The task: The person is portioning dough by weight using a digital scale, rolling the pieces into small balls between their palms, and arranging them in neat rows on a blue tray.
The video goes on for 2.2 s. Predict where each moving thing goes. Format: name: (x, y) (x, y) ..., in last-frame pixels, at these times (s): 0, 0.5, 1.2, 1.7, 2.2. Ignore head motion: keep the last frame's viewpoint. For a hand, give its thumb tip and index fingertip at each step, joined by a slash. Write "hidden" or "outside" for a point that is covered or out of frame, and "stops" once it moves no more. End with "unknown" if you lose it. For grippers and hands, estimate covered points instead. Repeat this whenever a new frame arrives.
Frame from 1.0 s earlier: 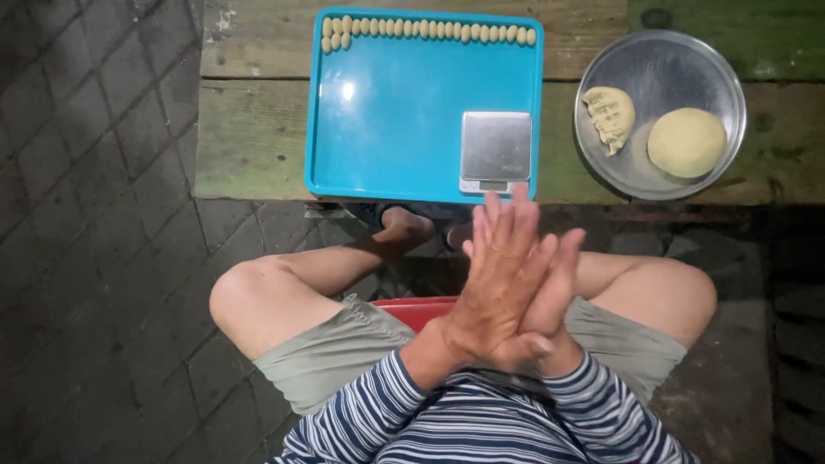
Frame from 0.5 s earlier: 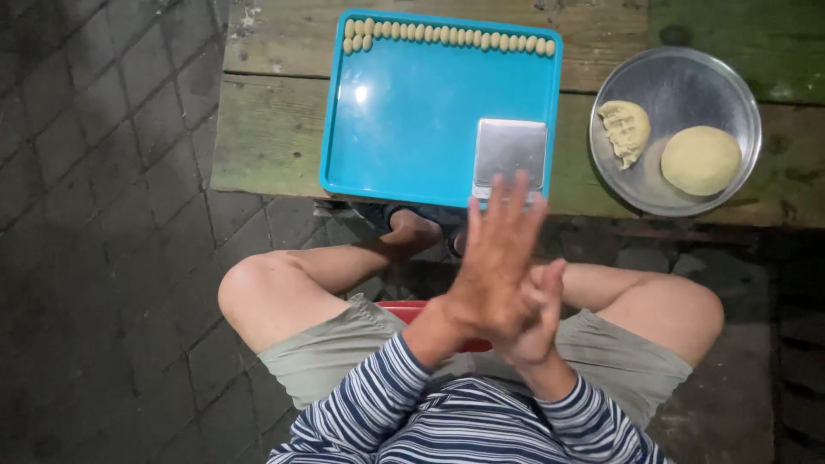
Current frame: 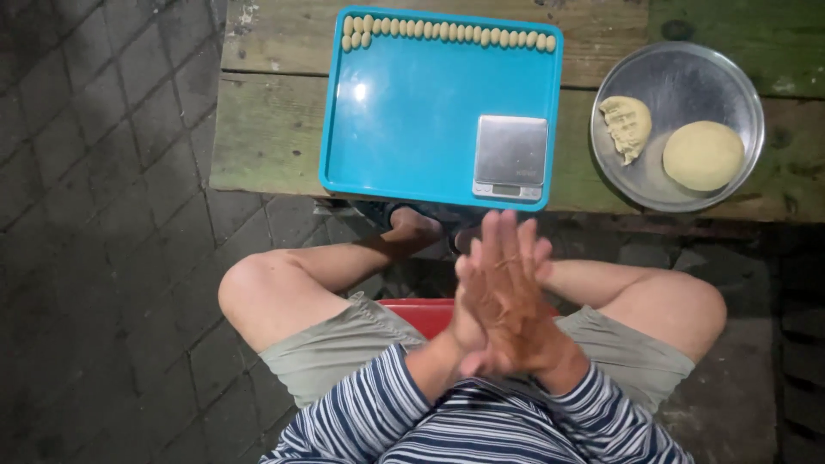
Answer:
left hand: (441, 228)/(499, 200) (447, 236)/(510, 210) (459, 233)/(519, 210) (453, 227)/(521, 209) (443, 242)/(490, 213)
right hand: (468, 376)/(461, 267) (463, 352)/(461, 259) (460, 337)/(456, 248) (462, 340)/(460, 253) (432, 366)/(423, 269)

